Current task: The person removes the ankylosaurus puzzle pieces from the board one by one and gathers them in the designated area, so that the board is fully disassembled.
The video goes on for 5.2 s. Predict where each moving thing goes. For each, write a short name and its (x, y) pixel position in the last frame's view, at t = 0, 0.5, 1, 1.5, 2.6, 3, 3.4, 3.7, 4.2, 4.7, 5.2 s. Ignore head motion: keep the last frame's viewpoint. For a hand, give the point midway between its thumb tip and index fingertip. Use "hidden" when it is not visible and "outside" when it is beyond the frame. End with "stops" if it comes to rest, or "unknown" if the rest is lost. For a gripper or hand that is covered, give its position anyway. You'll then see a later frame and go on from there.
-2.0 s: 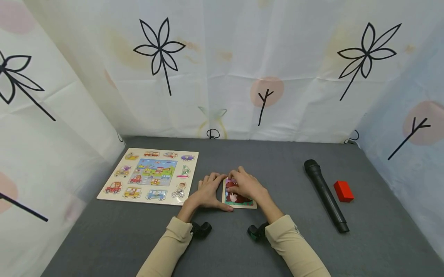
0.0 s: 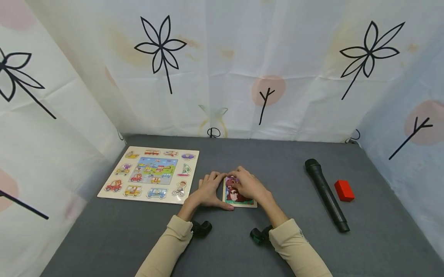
pink and red corner puzzle piece: (232, 182) (241, 176) (258, 172) stops
right hand: (228, 182) (241, 176) (258, 171) (260, 173) (255, 172) (244, 177) (239, 181) (234, 184) stops

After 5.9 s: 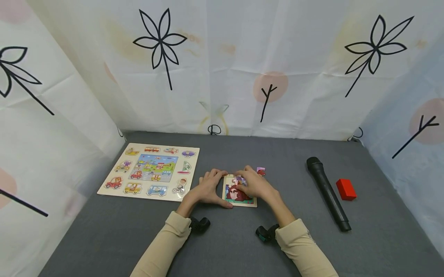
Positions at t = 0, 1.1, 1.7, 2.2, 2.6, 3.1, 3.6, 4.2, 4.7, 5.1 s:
purple and red edge puzzle piece: (239, 180) (239, 180) (239, 180) (239, 180) (240, 179) (244, 177) (256, 174) (272, 171) stops
right hand: (233, 182) (235, 182) (236, 182) (236, 182) (236, 180) (241, 178) (253, 173) (269, 171) stops

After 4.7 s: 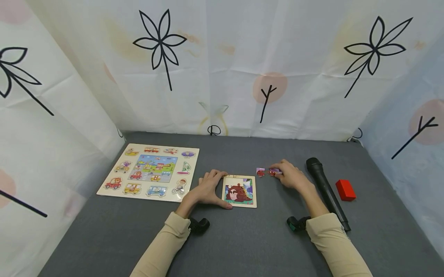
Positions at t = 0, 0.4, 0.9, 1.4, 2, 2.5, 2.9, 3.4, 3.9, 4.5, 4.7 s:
right hand: (272, 171) (272, 172) (272, 172) (266, 172) (253, 177) (245, 182) (245, 186) stops

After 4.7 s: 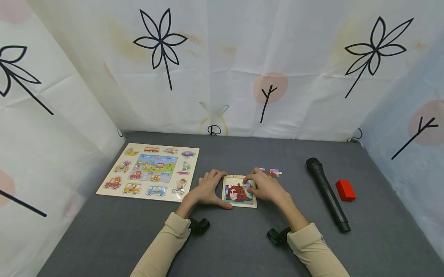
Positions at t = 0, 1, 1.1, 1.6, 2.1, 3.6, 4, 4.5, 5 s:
white, green and purple corner puzzle piece: (249, 184) (250, 182) (250, 182) (252, 180) (273, 174) (288, 174) stops
right hand: (245, 188) (246, 183) (246, 183) (248, 180) (270, 173) (287, 174) (285, 173) (267, 172) (246, 176)

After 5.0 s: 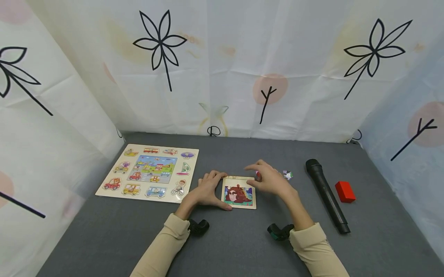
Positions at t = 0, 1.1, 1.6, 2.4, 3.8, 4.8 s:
blue and red dinosaur face puzzle piece: (230, 191) (230, 191) (230, 190) (231, 189) (242, 184) (261, 183)
right hand: (246, 177) (225, 191) (226, 193) (226, 193) (238, 185) (257, 185)

